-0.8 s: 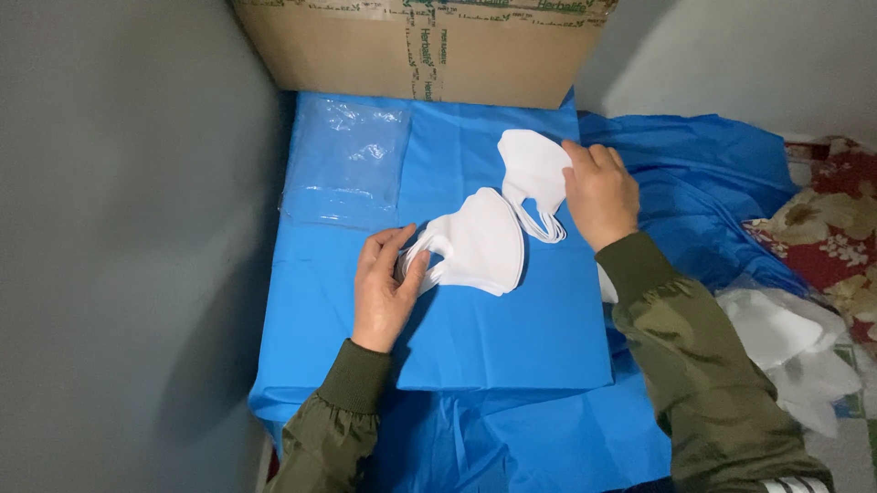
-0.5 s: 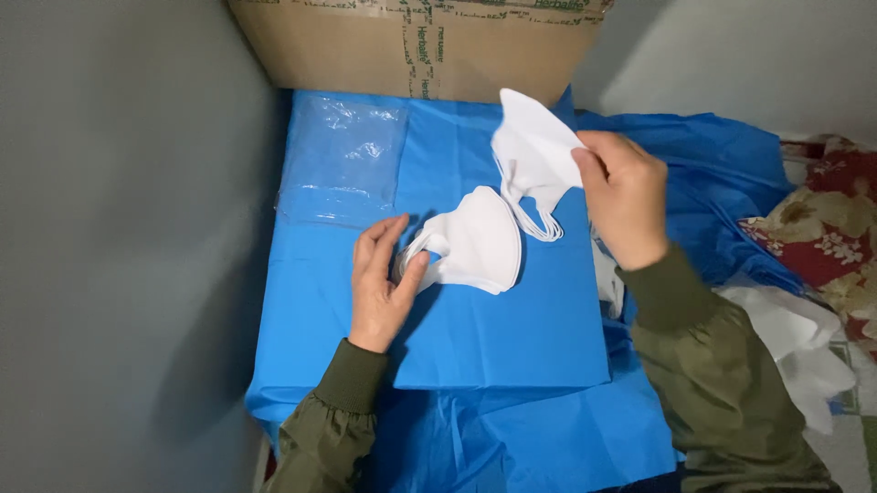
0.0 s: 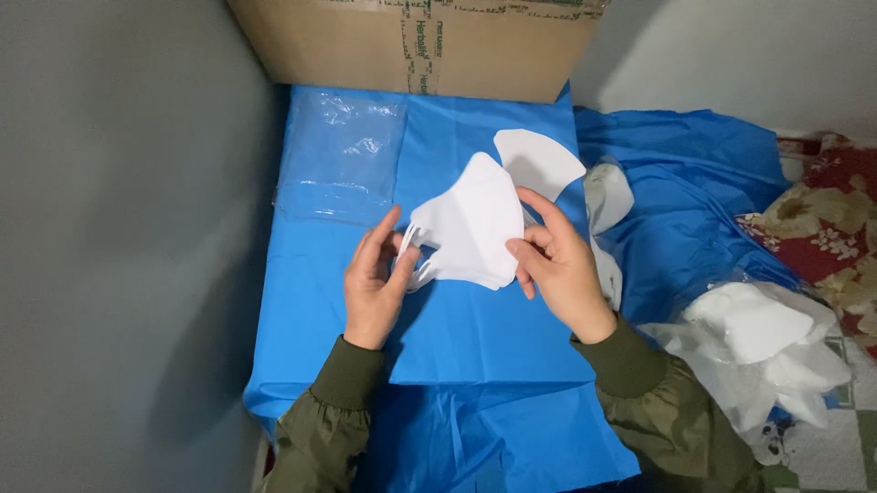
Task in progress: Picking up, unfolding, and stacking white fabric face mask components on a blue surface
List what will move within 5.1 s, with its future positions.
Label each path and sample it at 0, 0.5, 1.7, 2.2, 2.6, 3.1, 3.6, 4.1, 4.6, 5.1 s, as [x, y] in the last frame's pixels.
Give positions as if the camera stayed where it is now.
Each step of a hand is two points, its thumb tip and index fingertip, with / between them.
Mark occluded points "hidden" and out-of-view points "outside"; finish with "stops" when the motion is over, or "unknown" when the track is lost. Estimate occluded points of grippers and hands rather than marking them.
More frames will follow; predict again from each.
white fabric face mask: [477, 216] [479, 232] [478, 235] [478, 235] [478, 235] [478, 235] hidden hidden hidden hidden
white fabric face mask: [539, 160] [539, 160] [539, 160] [531, 159] [528, 156] [535, 155] [462, 216] [478, 230] stops
left hand: [412, 252]/[392, 211] [408, 246]/[409, 221] [421, 247]/[407, 219] [420, 247]/[407, 219] [419, 247]/[406, 219] [421, 249]/[406, 218] [424, 261]/[389, 209] [412, 246]/[407, 219] [431, 256]/[414, 220] [413, 250]/[410, 225]
right hand: [514, 243]/[518, 192] [517, 253]/[519, 215] [553, 175]/[561, 138] [549, 172]/[564, 125] [548, 174]/[559, 130] [571, 143]/[570, 144] [506, 234]/[501, 210] [518, 244]/[519, 210] [512, 244]/[506, 220] [511, 250]/[501, 230]

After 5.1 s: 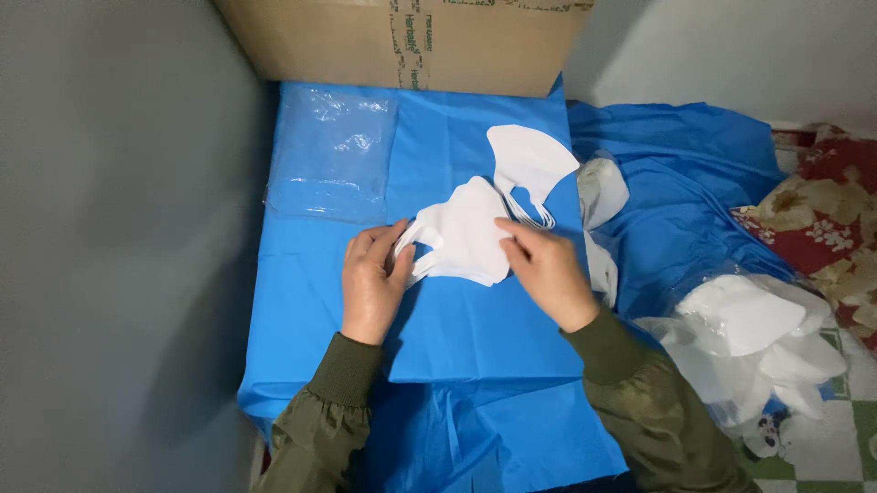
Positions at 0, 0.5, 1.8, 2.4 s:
white fabric face mask: [530, 159] [530, 159] [484, 193] [473, 226]
left hand: [407, 246]/[404, 221] [415, 245]/[400, 218] [411, 256]/[392, 201] [403, 241]/[395, 211]
right hand: [506, 246]/[496, 226] [543, 167]/[562, 119] [535, 195]/[530, 185] [519, 235]/[510, 210]

